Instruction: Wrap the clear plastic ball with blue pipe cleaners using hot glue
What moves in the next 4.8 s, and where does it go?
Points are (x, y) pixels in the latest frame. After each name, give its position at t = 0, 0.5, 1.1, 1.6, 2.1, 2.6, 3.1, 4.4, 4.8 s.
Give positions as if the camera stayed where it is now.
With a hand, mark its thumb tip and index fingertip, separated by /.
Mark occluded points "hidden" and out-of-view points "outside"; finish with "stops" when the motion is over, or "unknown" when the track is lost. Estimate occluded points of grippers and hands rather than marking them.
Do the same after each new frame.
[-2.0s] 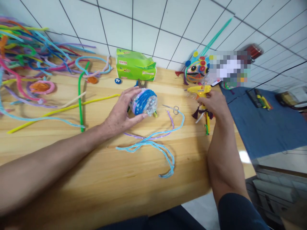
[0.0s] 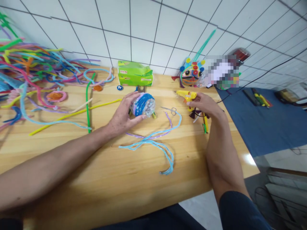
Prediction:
left hand: (146, 117)/(142, 95) (145, 118)/(142, 96) (140, 113)/(141, 96) (138, 109)/(140, 98) stops
right hand: (188, 103)/(189, 99) (164, 101)/(164, 94) (154, 111)/(152, 101) (147, 116)/(148, 99) (145, 119)/(143, 101) stops

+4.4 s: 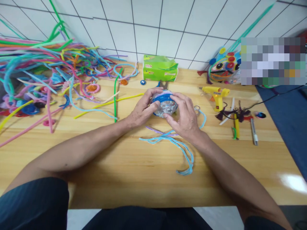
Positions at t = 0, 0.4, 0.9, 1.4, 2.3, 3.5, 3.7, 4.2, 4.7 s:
clear ball wrapped in blue pipe cleaners: (164, 104) (164, 104) (163, 104) (164, 104) (164, 104) (165, 100) (165, 100) stops
left hand: (160, 103)/(163, 93) (160, 104)/(163, 93) (160, 104)/(163, 93) (159, 103)/(163, 93) (160, 101)/(163, 93) (169, 113)/(163, 87) (168, 111)/(162, 86) stops
right hand: (165, 115)/(167, 96) (165, 114)/(168, 95) (165, 115)/(167, 95) (165, 115)/(167, 96) (165, 114)/(168, 96) (165, 113)/(176, 91) (166, 113)/(177, 91) stops

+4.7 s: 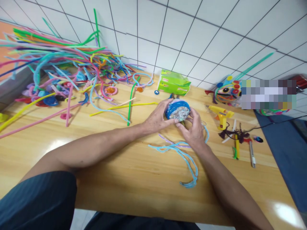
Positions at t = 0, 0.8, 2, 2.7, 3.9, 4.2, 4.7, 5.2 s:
purple pipe cleaner: (181, 146) (181, 146) (181, 146) (181, 146) (194, 133) (208, 149) (192, 146) (187, 143)
bunch of light blue pipe cleaners: (183, 154) (183, 154) (183, 154) (183, 154) (183, 154) (186, 160) (174, 156) (176, 157)
single light blue pipe cleaner: (185, 143) (185, 143) (185, 143) (185, 143) (206, 148) (175, 148) (184, 150) (186, 143)
left hand: (178, 122)/(175, 100) (175, 113)/(173, 99) (164, 132)/(162, 128) (165, 139)/(159, 139) (162, 142)/(162, 142) (164, 147)/(166, 143) (161, 140)/(171, 141) (161, 138)/(165, 136)
right hand: (176, 123)/(189, 107) (174, 124)/(188, 107) (189, 120)/(195, 106) (179, 141)/(179, 136) (174, 148)/(173, 144) (176, 148)/(173, 145) (176, 147)/(174, 147) (185, 142)/(181, 145)

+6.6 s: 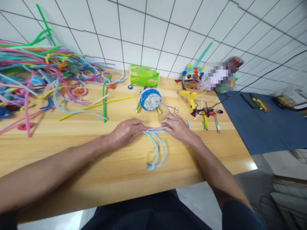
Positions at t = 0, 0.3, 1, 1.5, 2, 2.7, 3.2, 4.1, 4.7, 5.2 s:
purple pipe cleaner: (166, 126) (164, 125) (167, 116) (169, 121) (187, 110) (186, 115) (184, 115) (181, 114) (178, 111) (180, 110)
left hand: (144, 130)/(147, 130) (143, 128)/(147, 127) (143, 127)/(144, 128) (145, 125)/(144, 123) (161, 123)/(161, 126) (155, 126)/(149, 134) (155, 126)/(154, 132) (158, 123)/(152, 131) (158, 126)/(152, 133) (157, 125)/(156, 132)
right hand: (162, 126)/(160, 125) (161, 125)/(159, 123) (170, 116)/(167, 119) (165, 120)/(162, 123) (164, 122)/(167, 129) (160, 122)/(159, 125) (161, 123)/(160, 124) (164, 118)/(164, 121) (187, 103)/(183, 106) (183, 111)/(178, 120)

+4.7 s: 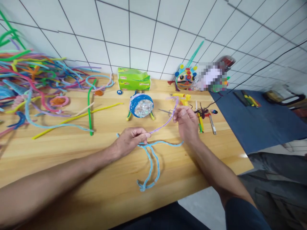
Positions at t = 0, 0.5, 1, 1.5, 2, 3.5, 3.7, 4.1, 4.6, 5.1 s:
purple pipe cleaner: (171, 118) (173, 117) (168, 116) (143, 127) (144, 125) (147, 121) (149, 121) (146, 122) (147, 122) (146, 119)
left hand: (151, 135)/(145, 143) (149, 136)/(149, 142) (154, 144)/(154, 136) (135, 107)/(131, 116) (138, 115)/(132, 119) (138, 111)/(136, 119) (141, 114)/(136, 119) (141, 115)/(138, 121) (139, 114)/(141, 124) (140, 115)/(144, 119)
right hand: (180, 109)/(176, 112) (176, 119)/(172, 128) (165, 121)/(164, 127) (144, 131)/(152, 137) (143, 128)/(153, 137) (151, 122)/(149, 125) (154, 121)/(154, 127) (148, 122)/(148, 125) (149, 123)/(149, 126) (151, 121)/(151, 125)

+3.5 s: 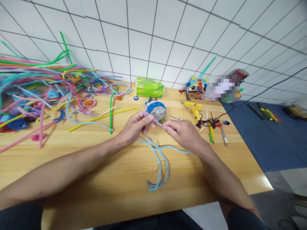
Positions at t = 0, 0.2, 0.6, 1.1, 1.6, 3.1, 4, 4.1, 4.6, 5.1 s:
left hand: (155, 115)/(152, 122) (157, 118)/(152, 123) (158, 119)/(153, 125) (155, 119)/(155, 128) (158, 119)/(159, 123) (154, 116)/(152, 123) (153, 115)/(151, 118) (153, 114)/(150, 119) (150, 111)/(152, 118) (155, 114)/(151, 120)

